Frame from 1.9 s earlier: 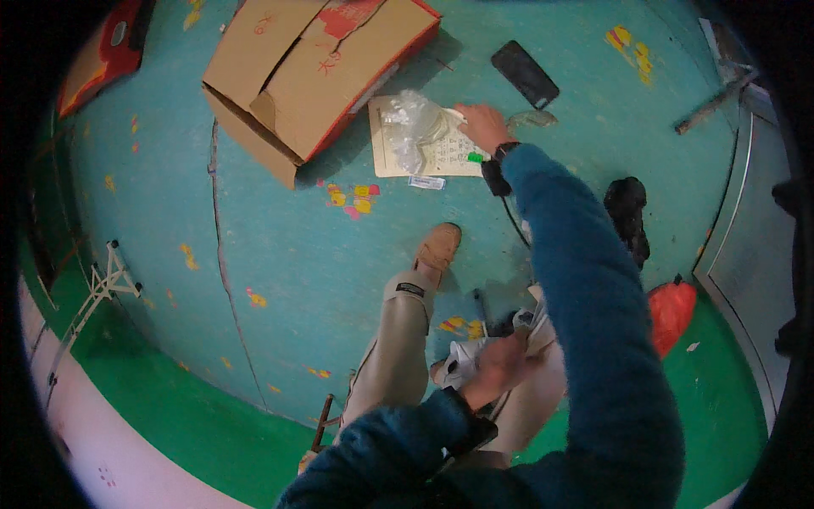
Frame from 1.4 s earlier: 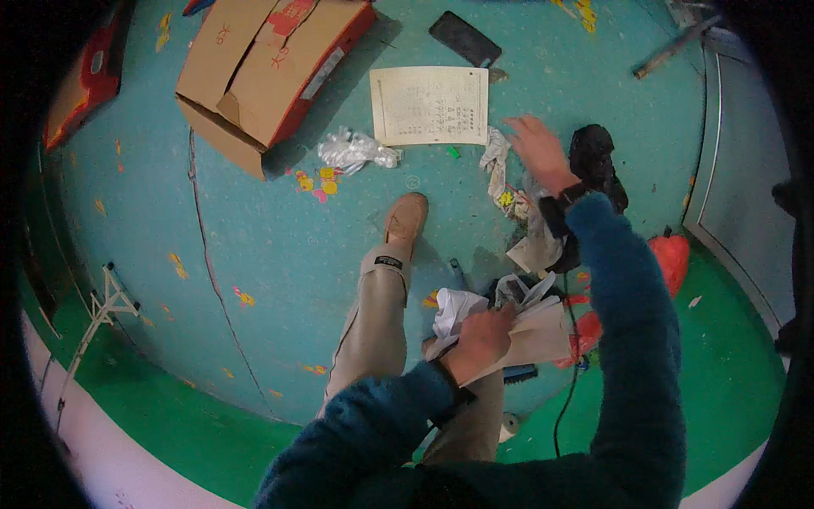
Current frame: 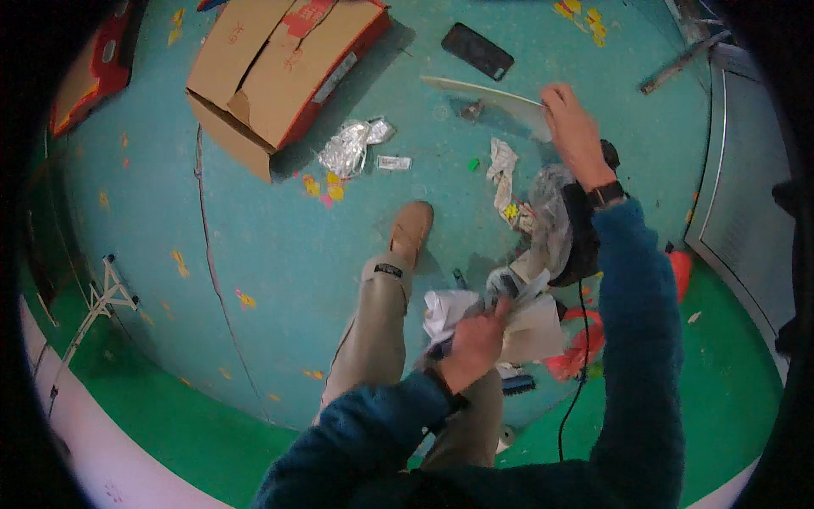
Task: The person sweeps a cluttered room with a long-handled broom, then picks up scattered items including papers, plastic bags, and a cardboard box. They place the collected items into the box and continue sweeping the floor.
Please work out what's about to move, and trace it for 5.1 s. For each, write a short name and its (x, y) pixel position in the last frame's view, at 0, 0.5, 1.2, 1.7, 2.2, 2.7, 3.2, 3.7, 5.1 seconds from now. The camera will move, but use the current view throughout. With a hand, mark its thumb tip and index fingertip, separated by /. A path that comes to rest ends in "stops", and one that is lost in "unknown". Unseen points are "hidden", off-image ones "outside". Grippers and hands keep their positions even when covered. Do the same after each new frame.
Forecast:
brown and red cardboard box: (282, 71) (282, 71) (282, 71) (282, 71) (282, 71) (282, 71) (282, 71) (277, 46) (266, 297)
stack of papers: (496, 321) (490, 315) (485, 315) (453, 322) (443, 331) (459, 320) (438, 331) (442, 325) (445, 353)
cream printed paper booklet: (493, 102) (494, 284) hidden hidden hidden hidden hidden hidden hidden
crumpled clear plastic bag: (352, 145) (352, 145) (352, 145) (338, 147) (288, 171) (301, 127) (286, 170) (292, 155) (326, 311)
left hand: (495, 329)/(500, 313) (510, 329)/(533, 291) (496, 325)/(496, 317) (510, 324)/(510, 313) (520, 329)/(522, 316) (526, 315)/(531, 301) (516, 333)/(520, 316) (524, 331)/(528, 319) (528, 347)/(528, 337)
right hand: (546, 113)/(543, 98) (538, 306)/(524, 288) (435, 189)/(430, 179) (354, 147)/(350, 138) (294, 162)/(296, 160) (303, 124)/(306, 110) (272, 156)/(269, 139) (281, 133)/(287, 135) (302, 312)/(303, 307)

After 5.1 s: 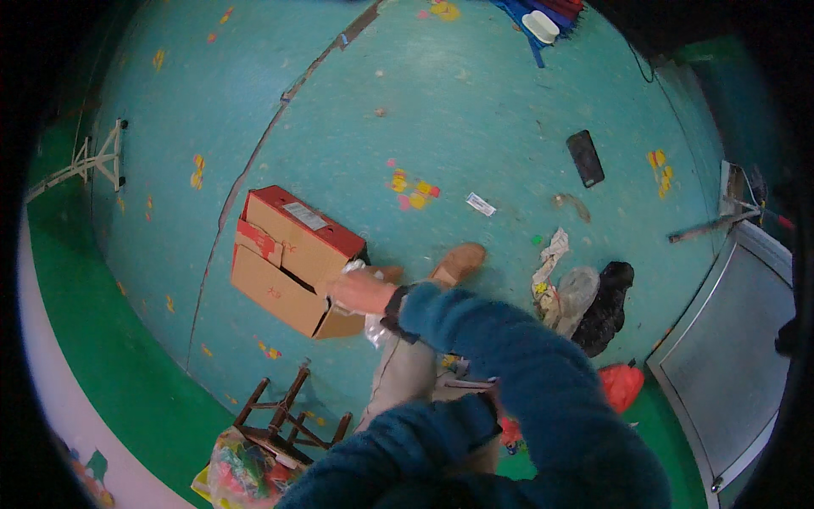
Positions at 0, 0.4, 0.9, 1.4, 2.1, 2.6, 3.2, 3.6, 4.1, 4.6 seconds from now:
brown and red cardboard box: (299, 261) (303, 279) stops
stack of papers: (464, 384) (519, 373) (518, 411) (513, 481) outside outside outside outside stops
crumpled clear plastic bag: (366, 305) (609, 289) (532, 493) outside outside outside outside outside outside hidden
left hand: (539, 398)/(541, 391) (513, 382)/(517, 376) (515, 413)/(517, 395) (510, 483)/(519, 466) outside outside outside/(436, 507) outside outside outside
right hand: (340, 295)/(342, 291) (619, 260)/(610, 257) (555, 477)/(545, 471) outside outside outside outside outside outside (239, 462)/(247, 472)

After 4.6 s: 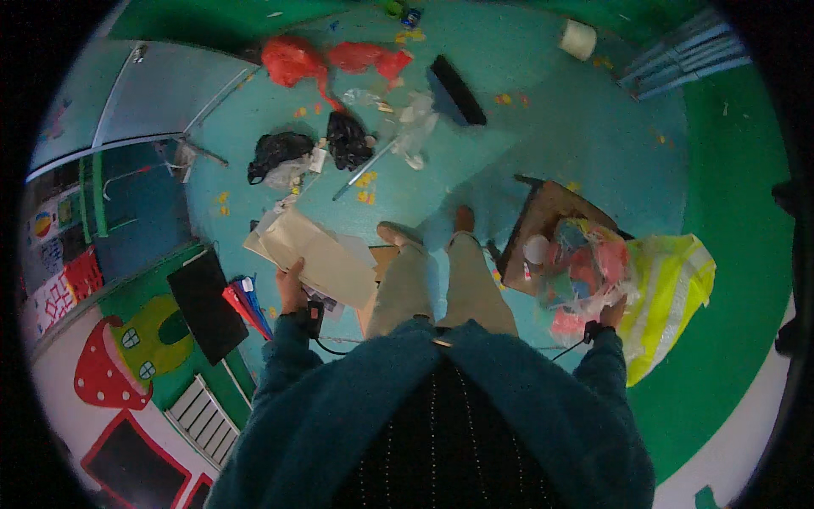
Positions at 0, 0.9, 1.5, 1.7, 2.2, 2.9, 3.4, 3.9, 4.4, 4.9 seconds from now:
stack of papers: (312, 255) (299, 309) (336, 368) (346, 367) (336, 374) (339, 391) (332, 408) (341, 392) (352, 386) (336, 399)
multicolored umbrella: (247, 305) (247, 305) (247, 305) (247, 305) (247, 305) (247, 305) (247, 305) (251, 308) (258, 294) (220, 306)
left hand: (301, 260)/(295, 250) (296, 316)/(289, 310) (335, 371)/(330, 369) (346, 373)/(341, 372) (337, 377)/(335, 378) (341, 395)/(341, 397) (332, 411)/(333, 410) (340, 397)/(349, 396) (346, 387)/(357, 388) (333, 403)/(340, 402)
right hand: (609, 305)/(626, 291) (628, 235)/(634, 228) (407, 149)/(413, 152) (370, 150)/(378, 150) (258, 171)/(261, 169) (239, 240)/(242, 238) (235, 307)/(236, 305) (250, 314)/(247, 316) (265, 312)/(263, 316) (210, 310)/(204, 312)

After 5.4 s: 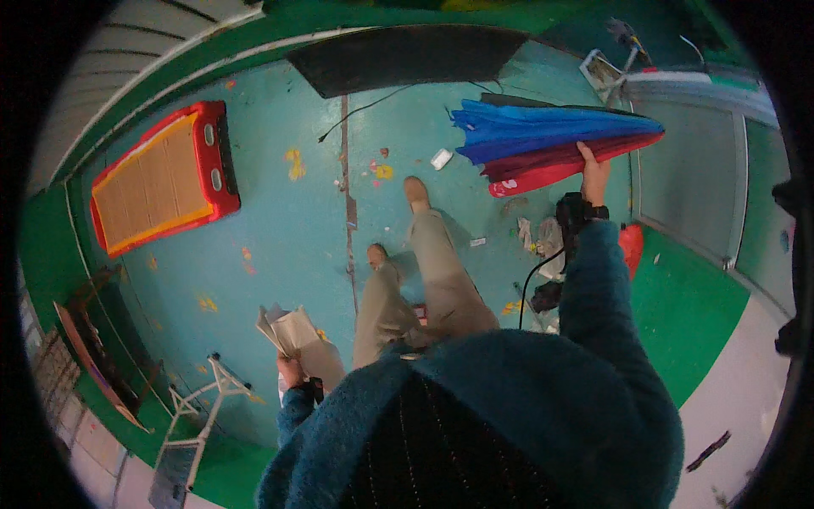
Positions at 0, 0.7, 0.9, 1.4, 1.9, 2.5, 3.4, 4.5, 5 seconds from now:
stack of papers: (299, 344) (263, 287) (273, 264) (306, 245) (380, 288) (345, 264) (378, 353) (402, 384) (401, 423)
multicolored umbrella: (547, 140) (591, 350) (542, 361) (455, 428) (380, 468) (339, 449) (389, 465) (460, 475) (472, 455)
left hand: (297, 350)/(289, 339) (260, 297)/(258, 281) (266, 278)/(265, 262) (299, 259)/(307, 241) (377, 290)/(388, 276) (340, 267)/(354, 253) (375, 356)/(385, 345) (399, 389)/(405, 379) (399, 427)/(402, 419)
right hand: (580, 145)/(590, 137) (609, 367)/(621, 358) (560, 384)/(570, 377) (472, 440)/(475, 435) (395, 492)/(392, 488) (357, 473)/(355, 471) (401, 478)/(404, 480) (468, 486)/(470, 489) (489, 469)/(489, 468)

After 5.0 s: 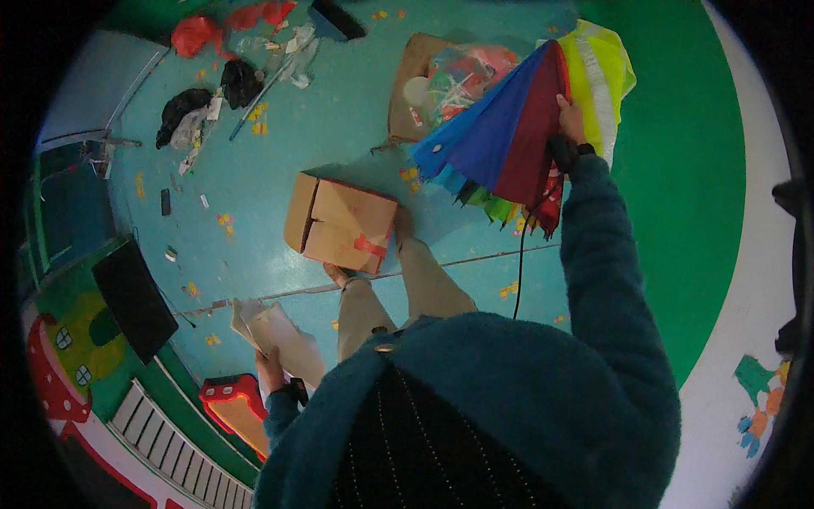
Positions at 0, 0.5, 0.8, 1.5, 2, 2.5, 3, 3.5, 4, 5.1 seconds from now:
brown and red cardboard box: (342, 224) (342, 224) (342, 224) (346, 220) (332, 223) (339, 224) (317, 227) (249, 216) (180, 237) (176, 256)
stack of papers: (277, 338) (290, 326) (297, 320) (321, 314) (317, 307) (314, 307) (241, 275) (255, 300) (275, 279) (201, 330)
multicolored umbrella: (509, 140) (512, 154) (490, 164) stops
left hand: (274, 347)/(266, 338) (289, 335)/(281, 326) (296, 327)/(290, 321) (316, 322)/(315, 319) (312, 317)/(312, 313) (309, 315)/(310, 312) (252, 285)/(248, 283) (264, 324)/(254, 311) (277, 293)/(273, 275) (218, 347)/(204, 332)
right hand: (555, 95)/(565, 93) (520, 127)/(534, 112) (423, 166)/(418, 152) (356, 244)/(353, 240) (362, 218)/(351, 218) (360, 190)/(367, 184) (334, 217)/(335, 211) (287, 203)/(281, 177) (164, 243)/(156, 216) (206, 251)/(175, 252)

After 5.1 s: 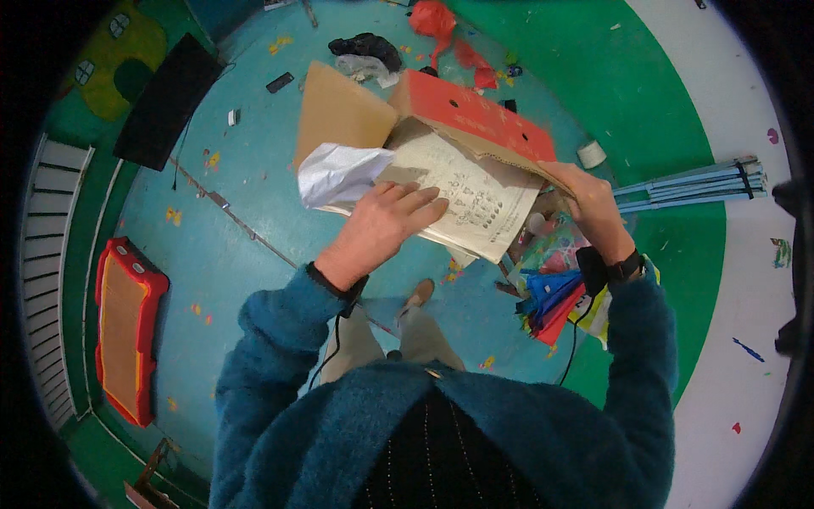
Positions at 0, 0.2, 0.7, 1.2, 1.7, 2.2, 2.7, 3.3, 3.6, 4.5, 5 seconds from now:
brown and red cardboard box: (426, 134) (428, 123) (435, 198) (437, 217) (440, 207) (421, 185) (407, 232) (421, 223) (413, 237) (432, 232) (422, 244)
stack of papers: (432, 197) (433, 194) (419, 258) (442, 273) (417, 253) (419, 259) (343, 280) (380, 270) (365, 271) (417, 253) (418, 241)
left hand: (411, 224)/(441, 203) (409, 222)/(437, 200) (409, 259)/(425, 239) (435, 279)/(460, 261) (418, 240)/(423, 223) (410, 275)/(422, 266) (337, 283)/(335, 273) (372, 276)/(369, 261) (361, 277)/(356, 267) (402, 255)/(400, 249) (417, 263)/(408, 243)
right hand: (560, 192)/(546, 164) (564, 198)/(553, 176) (521, 239)/(506, 215) (512, 251)/(499, 226) (498, 273)/(485, 252) (500, 213)/(504, 204) (453, 237)/(452, 234) (411, 258)/(415, 242) (416, 251)/(416, 240) (404, 299)/(404, 292) (390, 305)/(391, 298)

